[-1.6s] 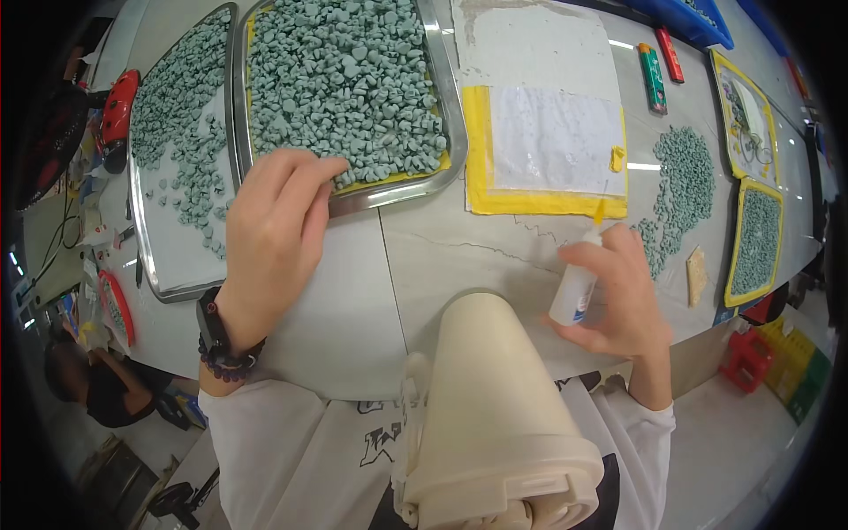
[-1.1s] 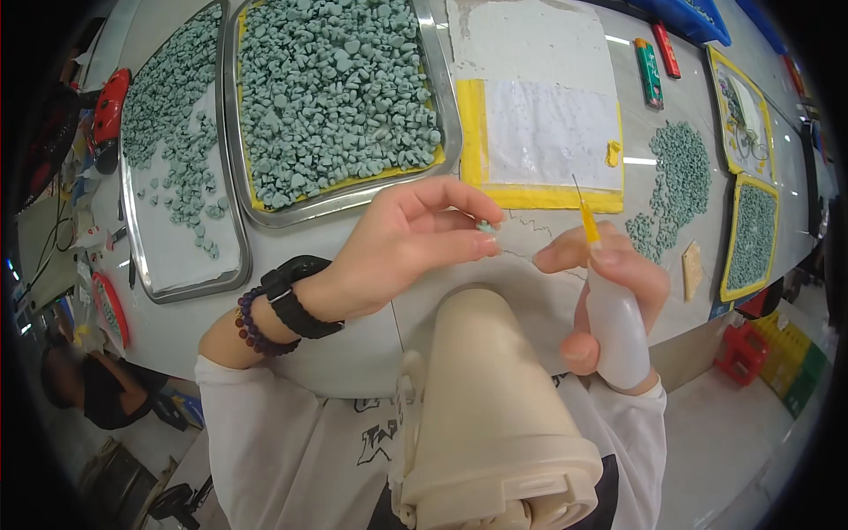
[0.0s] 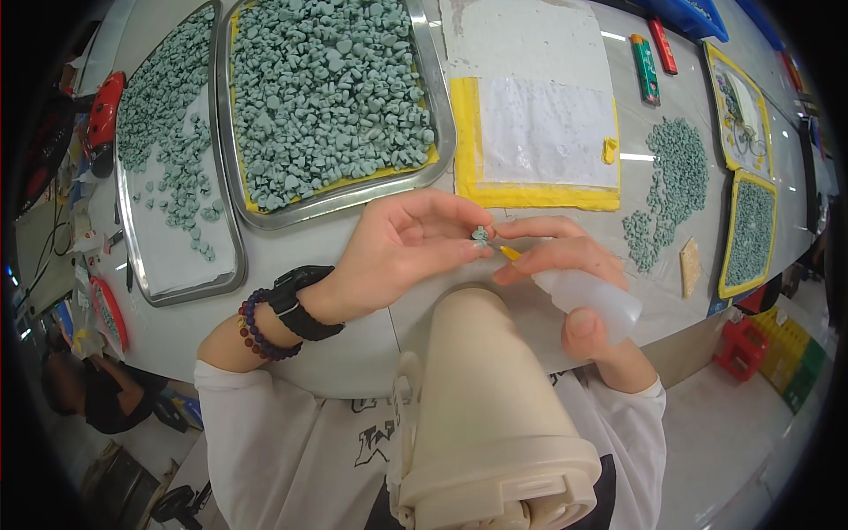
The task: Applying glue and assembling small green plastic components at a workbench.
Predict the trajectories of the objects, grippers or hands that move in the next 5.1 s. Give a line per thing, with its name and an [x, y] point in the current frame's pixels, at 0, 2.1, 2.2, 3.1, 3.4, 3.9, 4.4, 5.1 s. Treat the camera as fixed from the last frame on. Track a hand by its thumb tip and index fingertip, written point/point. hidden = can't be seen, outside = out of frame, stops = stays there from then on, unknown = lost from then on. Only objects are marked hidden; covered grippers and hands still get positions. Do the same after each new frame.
white glue bottle with yellow nozzle: [587, 294] [586, 288] [585, 288] [573, 260] stops
right hand: [569, 313]/[525, 263] [565, 305]/[520, 264] [562, 303]/[521, 263] [655, 240]/[660, 231] [639, 237]/[644, 228] [637, 231]/[642, 225] [515, 260]/[513, 250] [511, 255]/[508, 241]

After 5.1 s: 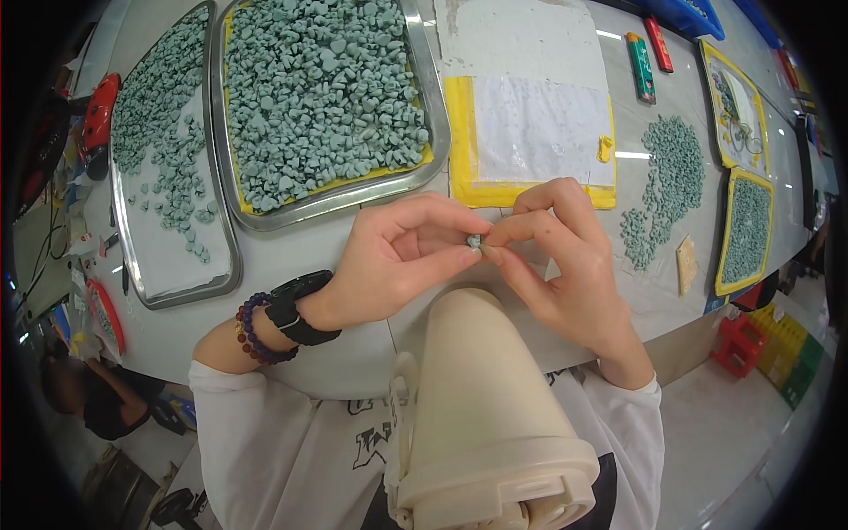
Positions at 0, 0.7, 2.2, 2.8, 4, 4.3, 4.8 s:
small green plastic component: [473, 241] [476, 245] [485, 248] [481, 253] [483, 265] stops
tiny green plastic piece: [478, 242] [481, 245] [490, 249] [485, 255] [487, 266] stops
left hand: [465, 256]/[482, 223] [469, 260]/[487, 229] [472, 269]/[495, 237] [468, 265]/[490, 245] [469, 282]/[492, 255] stops
right hand: [507, 254]/[504, 241] [505, 257]/[505, 244] [511, 267]/[507, 256] [506, 271]/[507, 259] stops

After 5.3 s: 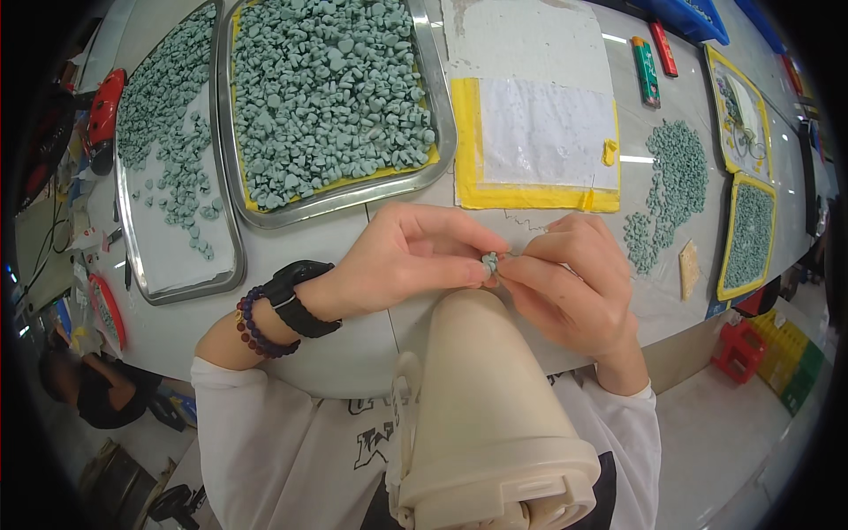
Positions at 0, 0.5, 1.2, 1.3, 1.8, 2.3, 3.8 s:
small green plastic component: [489, 262] [484, 257] [484, 257] [485, 257] [478, 249] [477, 235] [485, 260]
tiny green plastic piece: [494, 264] [488, 257] [488, 257] [490, 257] [483, 249] [481, 237] [488, 260]
left hand: [472, 277]/[498, 248] [471, 271]/[495, 247] [469, 271]/[492, 246] [469, 271]/[493, 247] [466, 264]/[490, 238] [457, 245]/[486, 212] [464, 273]/[487, 249]
right hand: [517, 275]/[513, 263] [514, 272]/[508, 260] [510, 267]/[514, 253] [512, 267]/[513, 253] [507, 260]/[507, 248] [524, 263]/[523, 250] [507, 269]/[509, 260]

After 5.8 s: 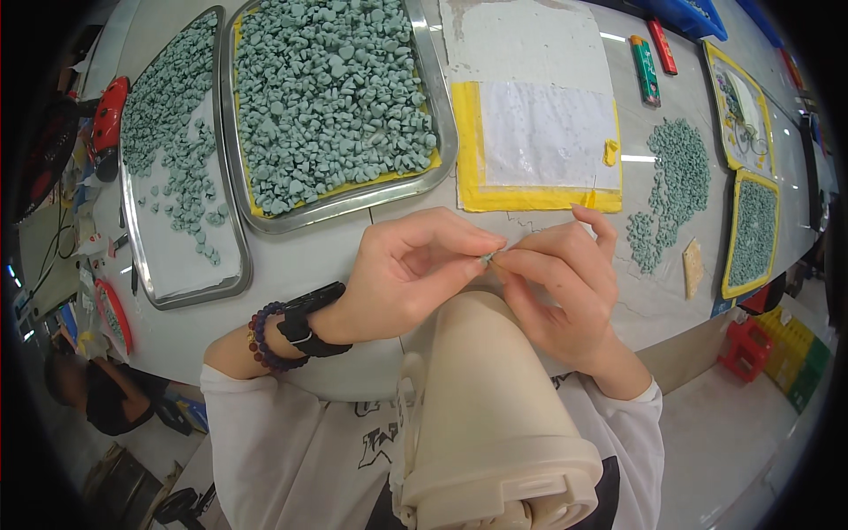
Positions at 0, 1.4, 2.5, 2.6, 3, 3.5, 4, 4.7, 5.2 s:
white glue bottle with yellow nozzle: [567, 293] [567, 293] [567, 293] [567, 293] [588, 280] [596, 290] [588, 273] stops
right hand: [517, 269]/[509, 261] [532, 267]/[526, 260] [612, 256]/[638, 200] [593, 277]/[608, 215] [555, 309]/[586, 234] [585, 340]/[544, 251] [589, 281]/[529, 247] [568, 276]/[521, 246] [568, 272]/[522, 247]

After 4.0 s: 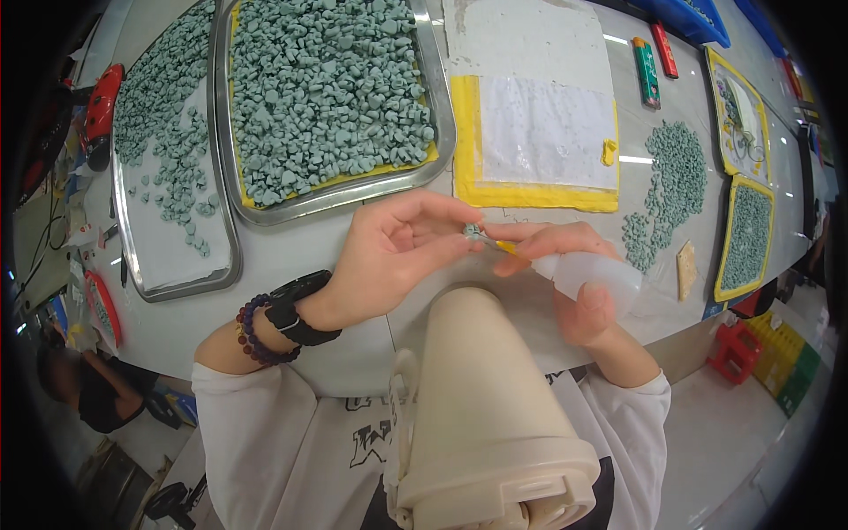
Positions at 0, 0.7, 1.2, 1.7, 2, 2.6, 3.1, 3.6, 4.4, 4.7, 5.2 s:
white glue bottle with yellow nozzle: [586, 273] [581, 271] [583, 272] [587, 271] [586, 270] [516, 288] stops
small green plastic component: [473, 232] [476, 235] [475, 236] [474, 236] [474, 235] [472, 232] [476, 243] [479, 253] [477, 253] [476, 255] [477, 242]
right hand: [586, 281]/[525, 245] [564, 275]/[517, 244] [565, 271]/[518, 245] [578, 276]/[523, 246] [578, 274]/[520, 247] [582, 248]/[568, 239] [645, 226]/[645, 216] [509, 242]/[508, 229] [500, 241]/[506, 228] [497, 244]/[506, 225] [499, 254]/[503, 244]

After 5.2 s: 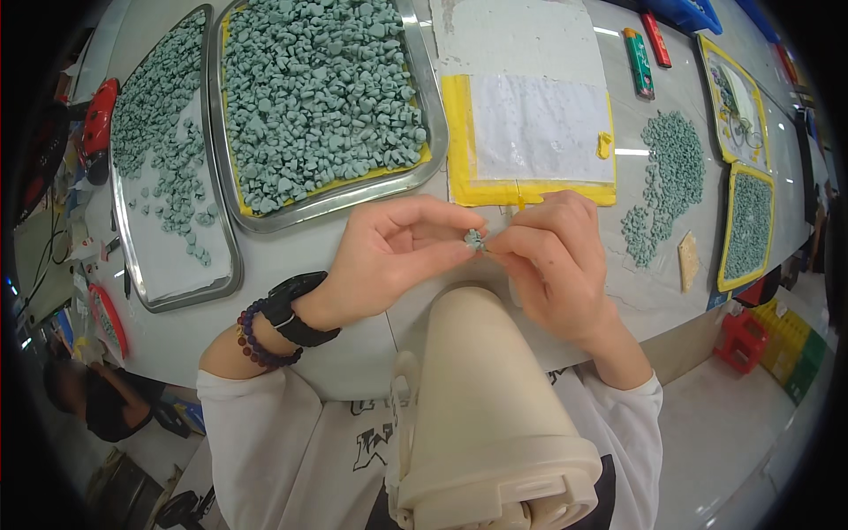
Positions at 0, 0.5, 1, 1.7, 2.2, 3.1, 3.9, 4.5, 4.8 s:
right hand: [498, 251]/[500, 241] [495, 255]/[498, 242] [501, 255]/[496, 244] [504, 251]/[498, 239] [504, 258]/[500, 244] [492, 253]/[496, 245] [512, 256]/[517, 243] [529, 247]/[534, 228] unknown

